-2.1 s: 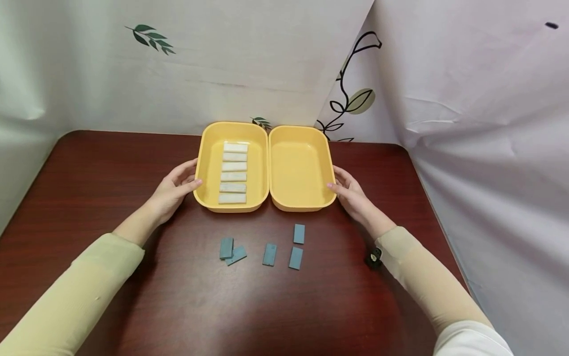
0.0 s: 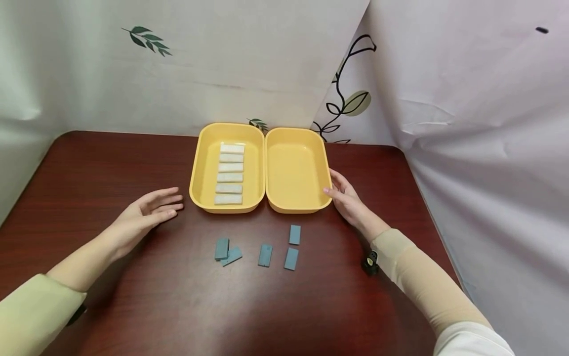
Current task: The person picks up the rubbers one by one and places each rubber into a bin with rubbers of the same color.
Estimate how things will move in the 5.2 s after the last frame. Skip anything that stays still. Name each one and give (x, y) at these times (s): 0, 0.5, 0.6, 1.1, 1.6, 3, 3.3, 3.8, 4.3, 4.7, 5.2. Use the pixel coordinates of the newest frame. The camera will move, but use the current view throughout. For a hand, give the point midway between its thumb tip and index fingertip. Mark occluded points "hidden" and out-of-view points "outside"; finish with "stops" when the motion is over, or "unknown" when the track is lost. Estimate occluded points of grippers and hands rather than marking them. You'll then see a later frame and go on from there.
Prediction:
blue-gray rectangular rubber: (221, 248) (221, 248) (221, 248) (221, 248) (221, 248) (213, 258) (216, 257) (228, 241) (244, 223) (255, 212) (266, 192)
left hand: (170, 201) (183, 225) (187, 229) (206, 235) (217, 248) (203, 261) (205, 261) (218, 247) (234, 225) (245, 213) (257, 191)

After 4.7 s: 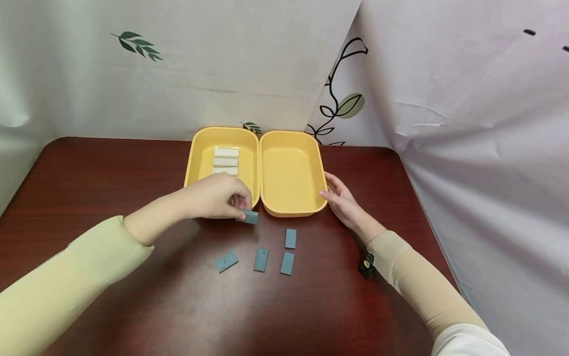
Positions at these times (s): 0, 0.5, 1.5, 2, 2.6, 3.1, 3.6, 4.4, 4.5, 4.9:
blue-gray rectangular rubber: (249, 217) (260, 196) (282, 161) (289, 154) (287, 154) (288, 156) stops
left hand: (239, 217) (251, 195) (275, 160) (282, 152) (281, 151) (283, 153) (281, 156) (286, 156) stops

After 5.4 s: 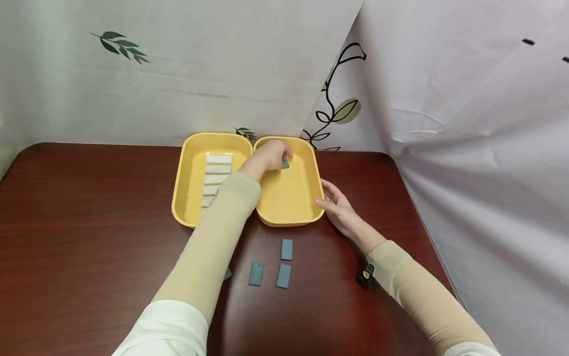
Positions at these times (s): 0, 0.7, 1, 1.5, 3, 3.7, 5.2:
left hand: (282, 160) (279, 159) (279, 159) (279, 159) (286, 158) (247, 186) (219, 273)

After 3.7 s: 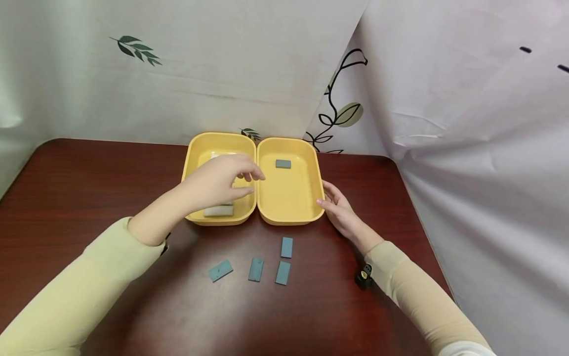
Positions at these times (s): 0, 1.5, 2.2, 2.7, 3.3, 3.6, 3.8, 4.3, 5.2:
blue-gray rectangular rubber: (220, 270) (220, 270) (225, 270) (224, 270) (225, 271) (227, 272) (228, 272) (233, 265) (252, 243)
left hand: (251, 184) (222, 267) (221, 272) (220, 273) (221, 274) (223, 276) (222, 277) (228, 269) (247, 245)

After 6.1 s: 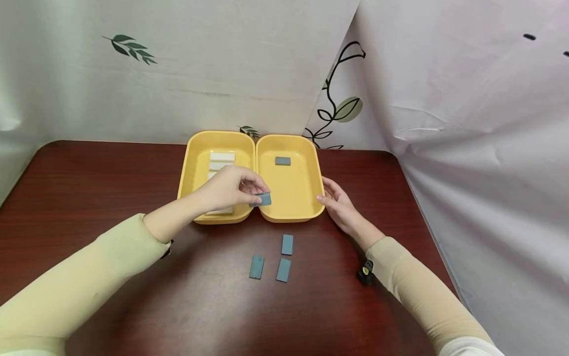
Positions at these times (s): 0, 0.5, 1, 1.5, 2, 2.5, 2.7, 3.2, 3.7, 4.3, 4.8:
blue-gray rectangular rubber: (261, 200) (266, 185) (274, 172) (280, 166) (281, 163) (285, 163) (284, 165) (285, 169) stops
left hand: (259, 199) (265, 184) (273, 172) (280, 165) (280, 161) (283, 161) (283, 163) (282, 165) stops

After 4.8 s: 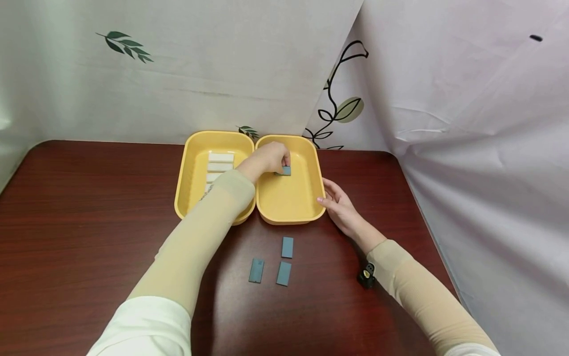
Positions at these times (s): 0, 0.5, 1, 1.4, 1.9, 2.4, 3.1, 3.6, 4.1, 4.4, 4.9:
left hand: (280, 169) (279, 170) (279, 170) (279, 170) (282, 169) (283, 161) (274, 160) (264, 173) (264, 202) (265, 218) (266, 248)

